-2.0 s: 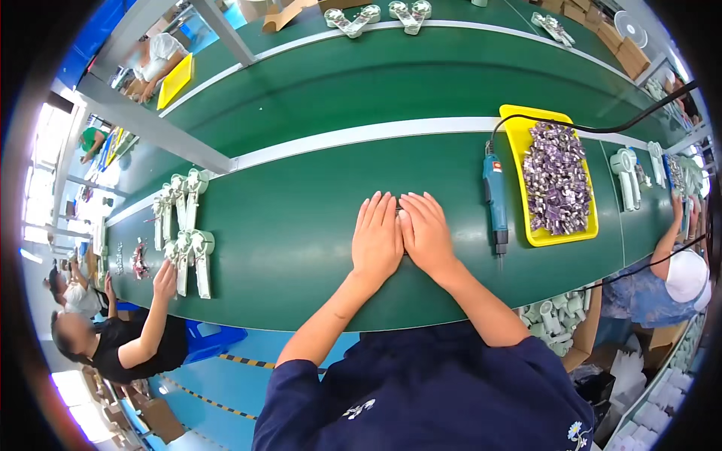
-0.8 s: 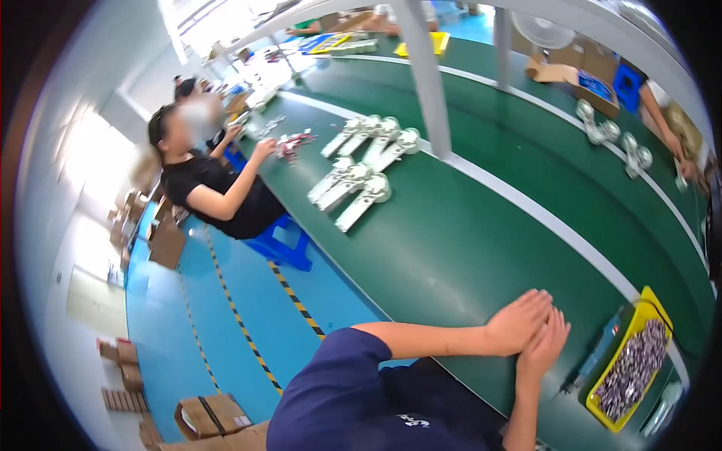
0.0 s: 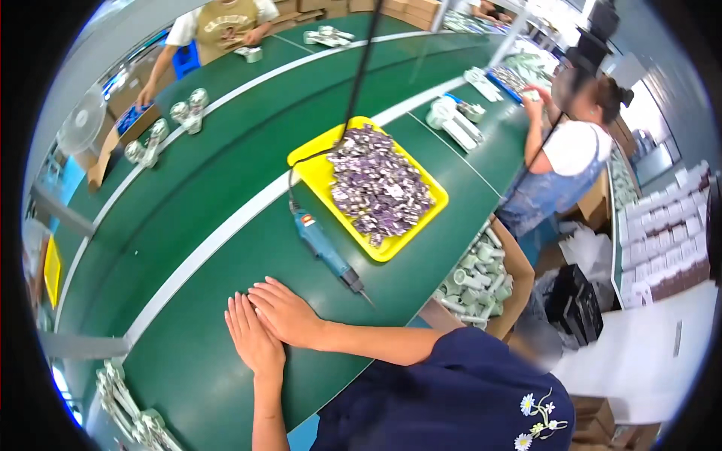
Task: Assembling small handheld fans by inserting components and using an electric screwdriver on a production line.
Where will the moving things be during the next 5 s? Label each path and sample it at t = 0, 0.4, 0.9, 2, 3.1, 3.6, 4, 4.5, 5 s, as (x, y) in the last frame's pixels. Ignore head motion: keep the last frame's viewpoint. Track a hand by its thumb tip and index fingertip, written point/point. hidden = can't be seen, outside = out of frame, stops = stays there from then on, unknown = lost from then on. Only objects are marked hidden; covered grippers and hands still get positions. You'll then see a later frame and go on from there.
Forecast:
left hand: (259, 314)/(244, 296) (268, 311)/(253, 293) (275, 301)/(256, 284) (292, 285)/(269, 265) (300, 315)/(290, 292) (304, 302)/(297, 287) (281, 315)/(281, 307) (303, 296)/(298, 283) (274, 318)/(261, 300)
right hand: (262, 311)/(255, 293) (267, 314)/(261, 296) (279, 297)/(270, 281) (289, 278)/(278, 261) (316, 265)/(291, 260) (310, 263)/(286, 265) stops

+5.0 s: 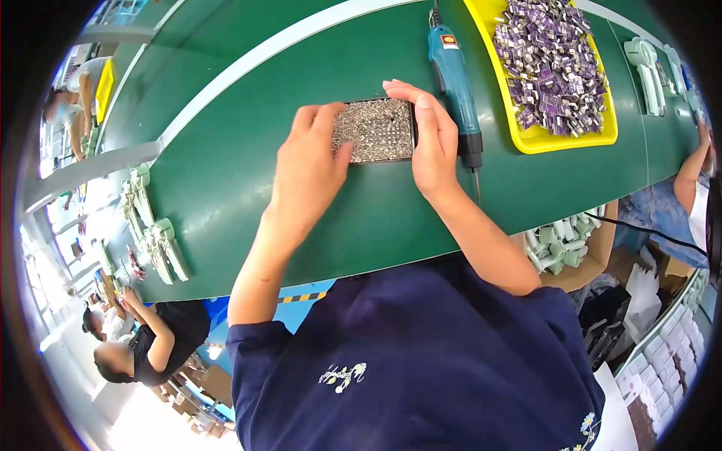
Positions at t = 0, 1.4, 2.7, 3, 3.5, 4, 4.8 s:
left hand: (345, 146)/(339, 118) (359, 150)/(362, 130) (379, 139)/(368, 105) (396, 134)/(396, 114) (348, 144)/(339, 116) (388, 143)/(394, 126) (297, 157)/(286, 130)
right hand: (425, 97)/(388, 92) (431, 96)/(396, 88) (405, 103)/(402, 94) (397, 81)/(391, 74) (401, 74)/(399, 71) (399, 78)/(393, 72) (393, 70)/(395, 64)

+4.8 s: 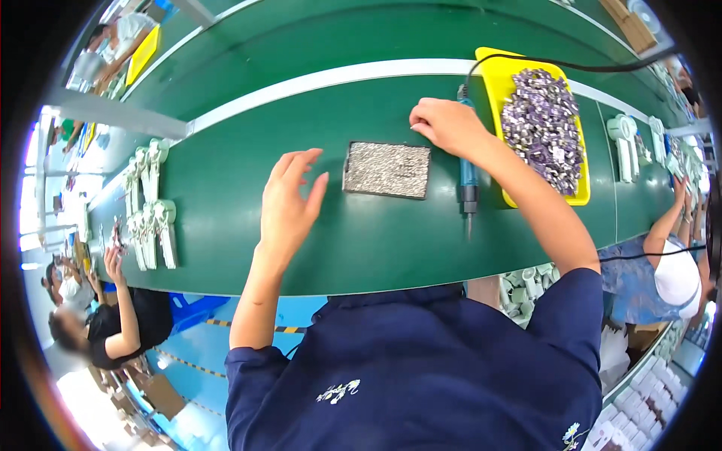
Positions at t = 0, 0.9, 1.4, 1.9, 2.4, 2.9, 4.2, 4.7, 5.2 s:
black screw tray: (386, 170) (386, 170) (374, 164) (373, 164) (368, 164) (369, 174) (341, 169) (362, 157) (370, 161)
left hand: (327, 178)/(325, 152) (383, 176)/(383, 151) (357, 194)/(350, 131) (365, 197)/(346, 123) (359, 203)/(345, 129) (360, 203)/(350, 130) (352, 195)/(316, 153) (376, 185)/(331, 153) (394, 202)/(336, 156)
right hand: (416, 127)/(418, 123) (419, 153)/(408, 140) (368, 152)/(402, 119) (376, 152)/(401, 121) (373, 161)/(395, 122) (373, 170)/(394, 128) (331, 164)/(333, 115) (411, 128)/(405, 115) (426, 145)/(425, 141)

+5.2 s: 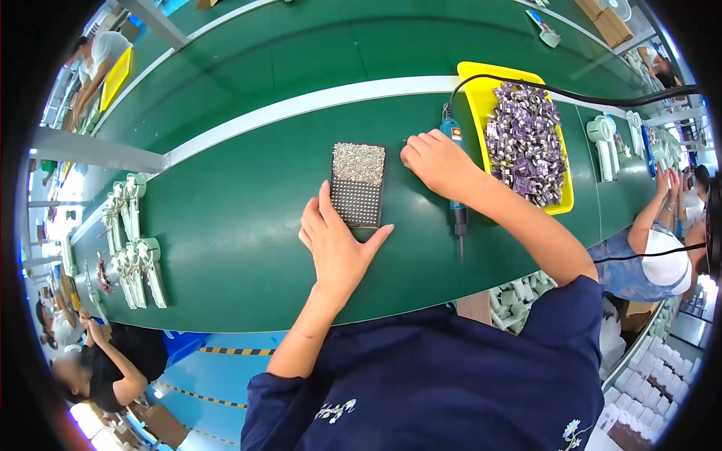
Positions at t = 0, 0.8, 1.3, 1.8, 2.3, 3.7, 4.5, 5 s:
pale green fan housing: (153, 271) (153, 271) (153, 271) (153, 271) (153, 271) (153, 271) (170, 273) (239, 243)
pale green fan housing: (137, 274) (137, 274) (137, 274) (137, 274) (137, 274) (137, 274) (155, 269) (220, 225)
pale green fan housing: (126, 278) (126, 278) (126, 278) (126, 278) (126, 278) (126, 278) (139, 267) (190, 220)
pale green fan housing: (117, 276) (117, 276) (117, 276) (117, 276) (117, 276) (117, 276) (127, 274) (169, 225)
left hand: (384, 225)/(324, 183) (388, 169)/(390, 163) (355, 163)/(340, 118) (357, 225)/(336, 152) (359, 190)/(340, 129) (188, 241)/(152, 235) (159, 273)/(141, 269) (212, 229)/(188, 219)
right hand: (412, 164)/(412, 160) (408, 157)/(409, 154) (390, 163)/(386, 159) (394, 171)/(398, 168) (418, 147)/(415, 138) (283, 223)/(272, 214) (181, 261)/(155, 257) (264, 220)/(227, 207)

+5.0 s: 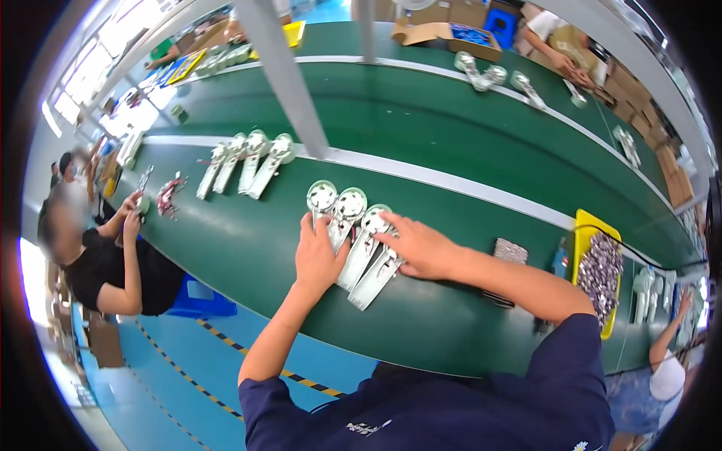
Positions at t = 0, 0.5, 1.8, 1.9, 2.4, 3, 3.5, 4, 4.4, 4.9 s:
pale green fan housing: (380, 271) (450, 244) (446, 266) (447, 272) (447, 276) (449, 294) (448, 296) (450, 297) (451, 297) (457, 297)
pale green fan housing: (364, 245) (406, 229) stops
pale green fan housing: (342, 223) (374, 205) (380, 215) stops
pale green fan housing: (320, 214) (361, 196) (359, 207) stops
small purple circuit board: hidden hidden hidden (608, 286) (495, 351) (464, 310) (455, 310) stops
left hand: (344, 242)/(326, 219) (363, 231)/(342, 204) (428, 301)/(421, 268) (429, 315)/(422, 278) (441, 282)/(448, 277) (439, 287)/(442, 281) (443, 291)/(446, 285) (443, 293)/(445, 287) (443, 297)/(445, 291) (441, 302)/(446, 294)
right hand: (402, 263)/(379, 234) (494, 278)/(505, 249) (604, 273)/(605, 272) (614, 288)/(610, 283) (498, 351)/(495, 337) (466, 320)/(469, 299) (453, 323)/(461, 303) stops

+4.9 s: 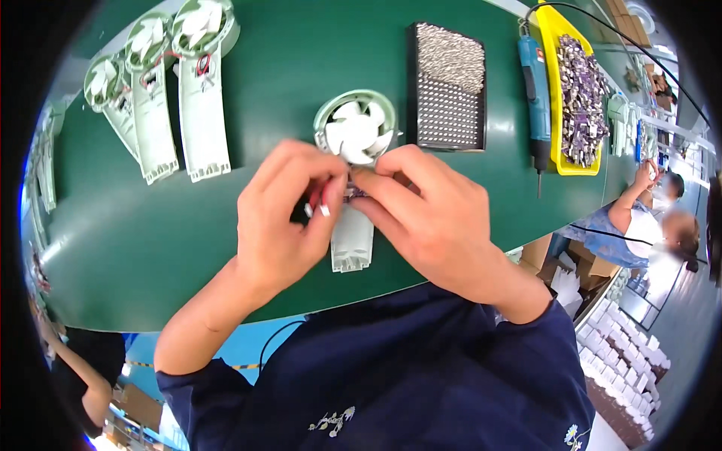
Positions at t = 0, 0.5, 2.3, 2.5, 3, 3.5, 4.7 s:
teal electric screwdriver: (535, 99) (535, 99) (581, 150) (582, 147) (598, 177) (534, 262) (615, 184)
pale green fan housing: (354, 178) (355, 178) (372, 165) (370, 165) (371, 166) (373, 166) (369, 50)
small purple circuit board: (354, 191) (359, 188) (377, 174) (376, 175) (375, 176) (378, 174) (373, 49)
left hand: (331, 181)/(333, 167) (336, 201)/(340, 189) (358, 193)/(357, 184) (358, 193)/(356, 183) (358, 195)/(358, 180) (363, 188)/(362, 177) (207, 101)/(210, 56)
right hand: (367, 201)/(365, 177) (545, 122)/(554, 102) (642, 281)/(627, 82) (622, 277)/(612, 93) (618, 317)/(646, 144) (550, 396)/(624, 259) (651, 215)/(626, 137)

